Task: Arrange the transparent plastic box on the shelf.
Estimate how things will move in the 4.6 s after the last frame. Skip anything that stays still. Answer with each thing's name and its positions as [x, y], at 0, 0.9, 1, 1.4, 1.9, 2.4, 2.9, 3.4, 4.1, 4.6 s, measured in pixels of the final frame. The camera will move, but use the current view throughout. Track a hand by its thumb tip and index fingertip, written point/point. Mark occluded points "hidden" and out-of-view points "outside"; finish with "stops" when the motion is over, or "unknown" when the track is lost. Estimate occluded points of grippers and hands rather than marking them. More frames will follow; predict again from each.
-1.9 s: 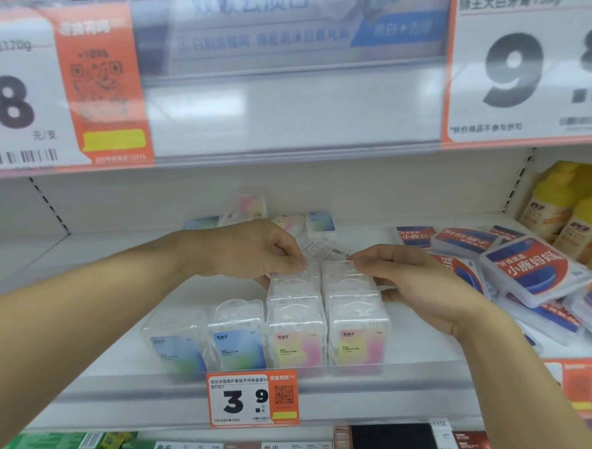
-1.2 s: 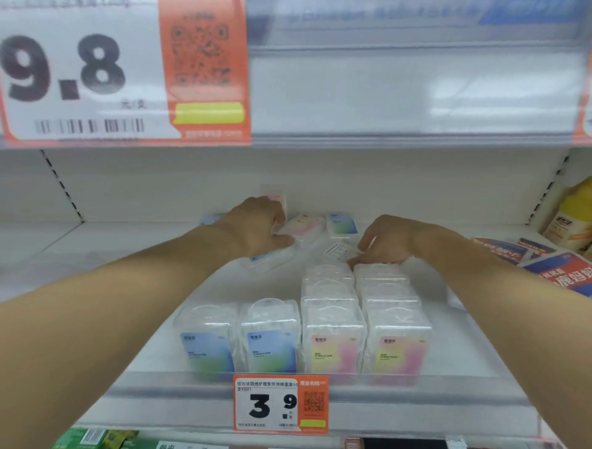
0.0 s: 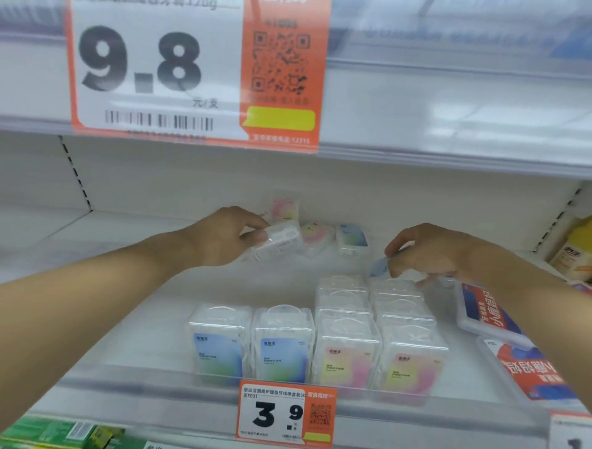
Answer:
clear floss box with blue label: [259, 243] [207, 239] [203, 243] [223, 279] [228, 292] [233, 299] [232, 299] [231, 296] stops
clear floss box with blue label: [388, 266] [292, 222] [280, 224] [276, 272] [285, 289] [290, 296] stops
clear floss box with blue label: hidden hidden hidden hidden [207, 246] [207, 246] [207, 246] [207, 246] [232, 247] [223, 256]
clear floss box with blue label: [280, 235] [280, 235] [280, 235] [280, 235] [280, 235] [280, 235] [280, 235] [280, 235] [271, 224] [296, 245]
left hand: [265, 231]/[269, 233] [198, 223]/[184, 191] [199, 225]/[200, 210] [227, 253]/[236, 253] [229, 262]/[244, 269] [236, 283]/[251, 296] [234, 288]/[249, 297] [232, 272]/[249, 288] [244, 256]/[228, 220] [231, 283]/[219, 238]
right hand: [387, 274]/[381, 258] [292, 212]/[296, 203] [285, 215]/[291, 203] [274, 259]/[270, 243] [255, 271]/[276, 281] [258, 293]/[277, 296] [260, 296]/[281, 294] [259, 270]/[276, 272] [256, 223]/[253, 208] [275, 238]/[275, 230]

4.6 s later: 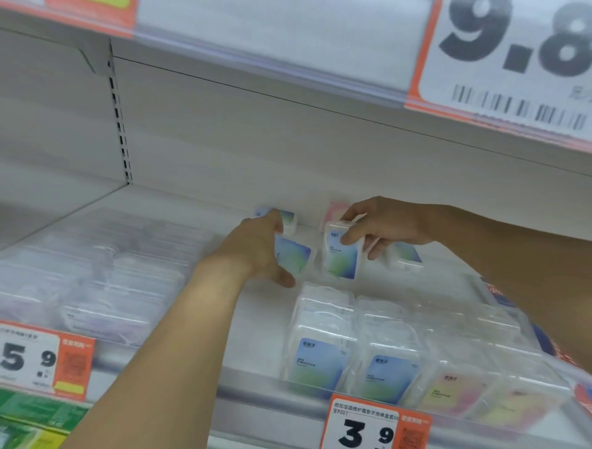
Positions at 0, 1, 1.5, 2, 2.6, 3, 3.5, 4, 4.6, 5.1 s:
clear floss box with blue label: [290, 255] [324, 272] [328, 279] stops
clear floss box with blue label: [341, 250] [374, 278] [380, 291] stops
clear floss box with blue label: [280, 218] [280, 218] [280, 218] [280, 218] [280, 218] [278, 219] [276, 220] [306, 235] [322, 258] [328, 264]
clear floss box with blue label: [405, 255] [405, 255] [405, 255] [405, 255] [406, 252] [424, 265] [359, 261] [364, 261] [369, 266] [375, 273]
left hand: [296, 283]/[281, 234] [319, 247]/[326, 262] [329, 263]/[331, 280] [332, 267]/[334, 284] [332, 258]/[323, 271] [304, 209]/[306, 218] [272, 209]/[239, 211] [299, 229]/[295, 209] [332, 238]/[330, 252] [334, 255]/[332, 273]
right hand: [343, 243]/[339, 234] [370, 270]/[366, 273] [384, 288]/[369, 288] [389, 293]/[367, 293] [393, 252]/[401, 228] [411, 273]/[421, 251] [360, 266]/[362, 242] [364, 266]/[369, 247] [363, 253]/[355, 265] [365, 266]/[359, 277]

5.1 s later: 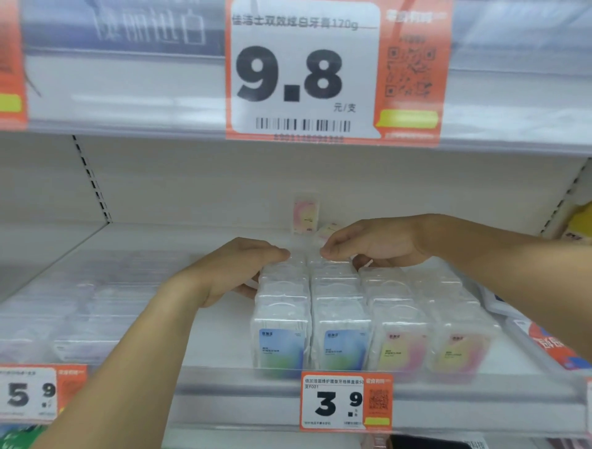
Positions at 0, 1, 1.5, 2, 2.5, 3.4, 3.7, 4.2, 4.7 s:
clear floss box with pink label: [328, 232] [331, 230] [337, 229] [256, 218] [251, 201] [364, 208] [389, 230] [382, 256] [383, 261]
clear floss box with pink label: [306, 216] [306, 216] [306, 216] [302, 213] [327, 224] [468, 228] [458, 242] [426, 261] [421, 263]
left hand: [290, 251]/[293, 267] [290, 245]/[290, 263] [262, 222]/[266, 224] [264, 214]/[250, 221] [261, 198]/[246, 193] [366, 213]/[366, 170] [387, 230]/[383, 205] [390, 242]/[374, 251] [384, 249]/[382, 258]
right hand: [320, 255]/[319, 266] [318, 232]/[334, 205] [322, 241]/[326, 218] [308, 214]/[294, 189] [320, 214]/[323, 190] [464, 216]/[464, 206] [453, 233]/[463, 218] [440, 237]/[424, 245] [426, 250]/[414, 259]

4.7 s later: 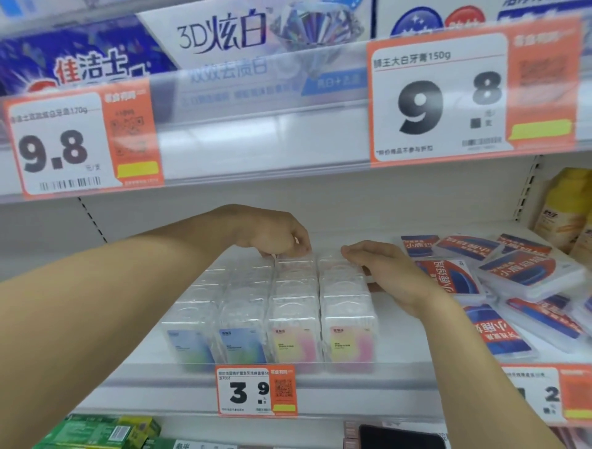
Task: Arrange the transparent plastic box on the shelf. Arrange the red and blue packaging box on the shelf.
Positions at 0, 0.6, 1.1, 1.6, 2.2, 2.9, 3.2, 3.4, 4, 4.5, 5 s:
red and blue floss box: [494, 331] [494, 331] [494, 331] [494, 331] [494, 331] [506, 332] [486, 313] [474, 288] [460, 316] [490, 331] [477, 313]
red and blue floss box: hidden outside outside outside outside outside [588, 294] [545, 271] [560, 305] [565, 319] [575, 318]
red and blue floss box: [448, 278] [448, 278] [448, 278] [448, 278] [448, 278] [448, 279] [436, 265] [422, 252] [438, 252] stops
red and blue floss box: [544, 319] [544, 319] [544, 319] [544, 319] [544, 319] [544, 319] [531, 301] [502, 272] [509, 271] stops
red and blue floss box: [529, 272] [529, 272] [529, 272] [529, 272] [529, 272] [529, 272] [524, 258] [502, 244] [535, 247] stops
red and blue floss box: [420, 245] [420, 245] [420, 245] [420, 245] [420, 245] [420, 245] [420, 245] [416, 230] stops
red and blue floss box: [467, 247] [467, 247] [467, 247] [467, 247] [467, 247] [467, 247] [466, 238] [448, 227] [439, 223] stops
left hand: [306, 250]/[309, 258] [299, 252]/[308, 261] [272, 231]/[264, 242] [254, 257]/[243, 270] [259, 242]/[254, 252] [519, 341]/[517, 285] [510, 317]/[486, 259] [491, 287]/[466, 258] [482, 319]/[454, 288] [470, 314]/[506, 307] [471, 306]/[468, 282]
right hand: [342, 247]/[336, 257] [342, 250]/[339, 266] [344, 250]/[339, 263] [339, 251]/[335, 254] [343, 252]/[342, 250] [562, 346]/[583, 268] [522, 330]/[555, 250] [493, 278]/[519, 235] [517, 338]/[538, 285] [542, 325]/[557, 299] [561, 324]/[566, 298]

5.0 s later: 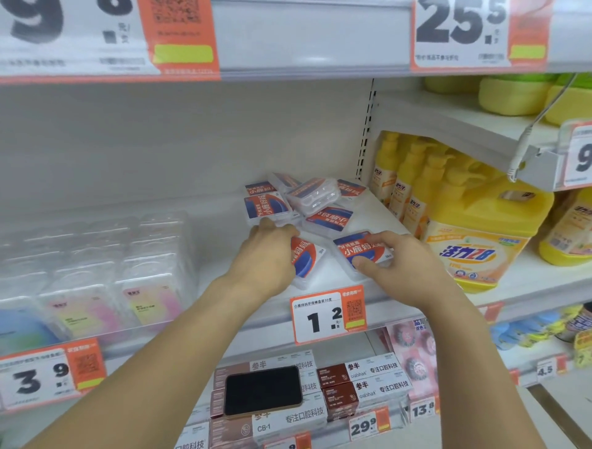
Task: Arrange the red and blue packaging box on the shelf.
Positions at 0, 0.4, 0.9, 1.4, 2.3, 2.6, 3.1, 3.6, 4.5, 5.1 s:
red and blue floss box: [303, 258] [312, 270] [304, 274] [299, 276] stops
red and blue floss box: [361, 251] [362, 255] [352, 266] stops
red and blue floss box: [268, 206] [268, 206] [268, 206] [268, 208] [267, 212] [265, 210] [283, 236] [290, 241] [294, 234] [300, 232]
red and blue floss box: [328, 219] [328, 219] [328, 219] [326, 221] [329, 201] [330, 193] [350, 224] [343, 229] [331, 230] [345, 226]
left hand: [294, 253]/[298, 232] [310, 272]/[327, 256] [316, 286]/[319, 257] [309, 211]/[304, 202] [285, 227]/[273, 209] [292, 220]/[259, 221] [297, 246]/[296, 221] [307, 250]/[295, 231] [301, 248]/[299, 232] [308, 251]/[310, 233]
right hand: [354, 258]/[365, 237] [351, 259]/[365, 235] [342, 269]/[351, 242] [327, 204]/[343, 184] [308, 212]/[335, 182] [316, 197]/[343, 170] [337, 225]/[361, 212] [330, 227]/[354, 220] [319, 238]/[339, 211] [341, 222]/[350, 206]

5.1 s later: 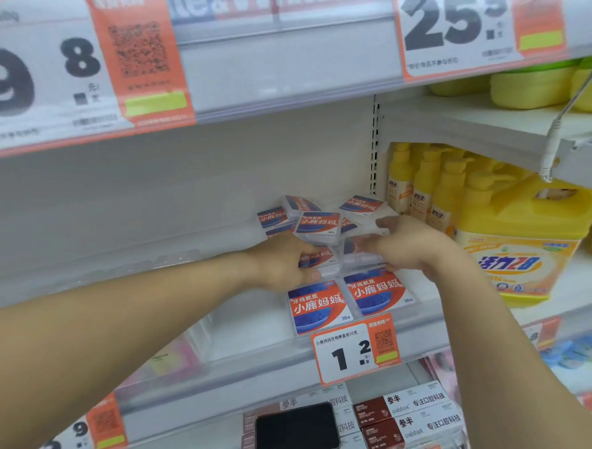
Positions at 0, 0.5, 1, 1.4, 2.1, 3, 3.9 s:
red and blue floss box: [314, 259] [312, 260] [308, 264] [308, 264] [306, 263] [301, 262] [301, 262]
red and blue floss box: [363, 247] [362, 243] [353, 252] [353, 252] [352, 254] [346, 251] [346, 251]
red and blue floss box: [318, 225] [318, 225] [318, 225] [318, 225] [318, 225] [344, 210] [377, 278]
red and blue floss box: [280, 231] [280, 231] [280, 231] [280, 231] [280, 231] [277, 229] [315, 295]
left hand: [326, 277]/[327, 257] [320, 279]/[311, 257] [306, 285]/[309, 253] [312, 290]/[314, 257] [314, 284]/[310, 257] [260, 241]/[270, 236] [323, 313]/[320, 271]
right hand: [358, 243]/[366, 224] [338, 241]/[369, 233] [343, 250]/[366, 250] [346, 256]/[369, 252] [346, 267]/[372, 257] [362, 197]/[359, 196] [378, 279]/[382, 257]

